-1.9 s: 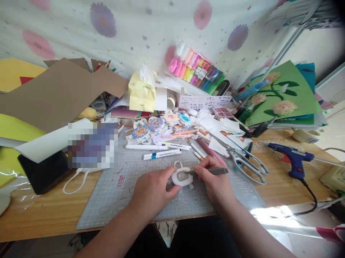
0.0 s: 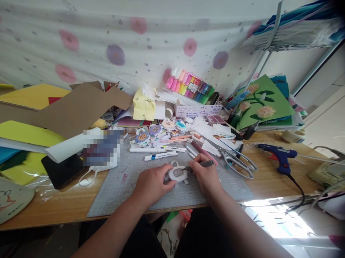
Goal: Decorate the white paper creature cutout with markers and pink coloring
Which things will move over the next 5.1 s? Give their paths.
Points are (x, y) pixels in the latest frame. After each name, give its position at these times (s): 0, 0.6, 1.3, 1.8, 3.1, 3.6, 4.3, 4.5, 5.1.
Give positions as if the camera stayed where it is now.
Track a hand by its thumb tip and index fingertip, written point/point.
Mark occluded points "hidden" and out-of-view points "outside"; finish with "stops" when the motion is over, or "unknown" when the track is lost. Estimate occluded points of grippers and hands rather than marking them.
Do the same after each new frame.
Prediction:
gray marker: (201, 165) (206, 167) (198, 171) (198, 172) (210, 167) (196, 180) (178, 137) stops
left hand: (174, 182)/(173, 170) (174, 182)/(173, 170) (173, 181)/(173, 171) (173, 182)/(173, 172) (166, 175)/(167, 169) (171, 187)/(173, 176) (156, 182)/(154, 176) stops
right hand: (190, 161)/(195, 167) (191, 162)/(197, 169) (184, 164)/(191, 170) (181, 166)/(189, 173) (197, 157)/(201, 167) (195, 179)/(194, 180) (195, 177)/(195, 158) (208, 167)/(205, 157) (208, 169)/(201, 164)

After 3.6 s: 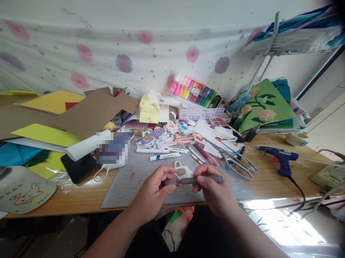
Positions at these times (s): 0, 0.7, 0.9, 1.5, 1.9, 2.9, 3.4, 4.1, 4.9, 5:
white paper creature cutout: (182, 172) (182, 172) (182, 172) (182, 172) (182, 170) (179, 165) (183, 167) (173, 172) (162, 183) (160, 187)
gray marker: (198, 180) (182, 139) stops
large gray-handled scissors: (229, 156) (229, 156) (229, 156) (229, 156) (229, 156) (229, 156) (229, 156) (247, 166) (209, 188) (205, 192)
left hand: (175, 184)/(177, 174) (161, 179)/(160, 174) (158, 179)/(159, 177) (160, 178)/(158, 175) (174, 175)/(172, 163) (177, 171)/(175, 161) (184, 172)/(177, 161) (176, 182)/(169, 162) (166, 198)/(164, 173) (166, 198)/(163, 174)
right hand: (196, 176)/(195, 177) (197, 176)/(197, 159) (209, 167)/(206, 157) (209, 169)/(203, 164) (238, 174)/(235, 171) (250, 154)/(245, 154) (256, 165)/(250, 162) (234, 175)/(234, 160) (212, 200)/(205, 172) (218, 196)/(206, 173)

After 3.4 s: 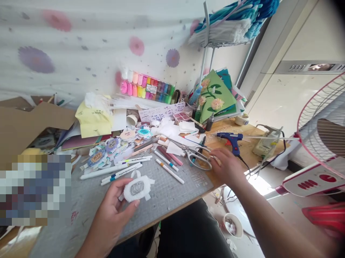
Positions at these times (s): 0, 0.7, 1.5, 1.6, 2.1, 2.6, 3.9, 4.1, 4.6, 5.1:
white paper creature cutout: (137, 188) (109, 211) (83, 243) (80, 250) (85, 249) (93, 240) (106, 237) (111, 229) (121, 203) (106, 192)
large gray-handled scissors: (190, 152) (199, 167) (166, 204) (163, 210) (167, 204) (173, 201) (169, 206) (174, 199) (189, 162) (186, 153)
left hand: (138, 194)/(132, 181) (111, 227)/(106, 196) outside/(90, 222) outside/(89, 222) outside/(90, 225) outside/(94, 222) (108, 257)/(106, 221) (111, 249)/(110, 216) (119, 216)/(119, 194) (107, 201)/(104, 183)
right hand: (213, 157)/(209, 154) (188, 181)/(189, 162) (171, 217)/(160, 188) (177, 210)/(160, 189) (180, 203)/(163, 190) (181, 202)/(169, 187) (180, 202)/(167, 193) (179, 201)/(172, 185) (195, 166)/(194, 155) (189, 160)/(194, 152)

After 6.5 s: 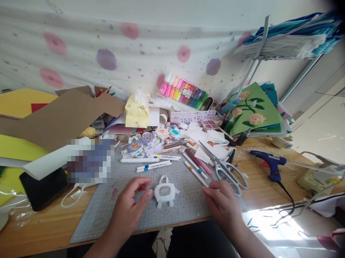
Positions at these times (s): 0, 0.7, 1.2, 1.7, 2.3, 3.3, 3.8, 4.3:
white marker with light-blue band: (195, 166) (195, 166) (199, 161) (210, 159) (212, 188) (200, 190) (193, 188) (192, 191)
left hand: (150, 189)/(151, 182) (141, 185)/(143, 180) (104, 195)/(119, 162) (127, 194)/(127, 171) (136, 188)/(141, 179) (136, 184)/(141, 174) (135, 184)/(140, 176) (145, 196)/(147, 184)
right hand: (207, 191)/(202, 190) (204, 173)/(202, 172) (208, 167)/(207, 160) (206, 176)/(202, 167) (191, 190)/(196, 187) (188, 183)/(192, 184) (188, 188)/(186, 183) (190, 191)/(185, 182)

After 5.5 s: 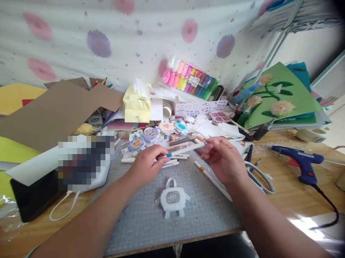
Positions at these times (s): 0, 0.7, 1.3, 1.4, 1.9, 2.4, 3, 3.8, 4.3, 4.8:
white marker with light-blue band: (186, 150) (169, 152) stops
pink marker: (216, 164) (216, 164) (216, 164) (218, 161) (181, 162) (202, 174) (196, 166) (206, 177) (232, 171) (215, 194)
left hand: (169, 157)/(167, 160) (158, 157)/(162, 155) (162, 155)/(166, 154) (165, 156)/(168, 150) (173, 163)/(176, 159) (189, 180)/(182, 184) (180, 172)/(180, 170) (188, 182)/(180, 191) (180, 178)/(174, 183) (174, 213)/(175, 191)
right hand: (211, 142)/(209, 144) (216, 162)/(214, 163) (218, 164)/(210, 158) (213, 163)/(208, 158) (190, 166)/(190, 157) (191, 175)/(190, 173) (194, 165)/(195, 167) (190, 177)/(189, 177) (212, 171)/(211, 173) (193, 196)/(202, 198)

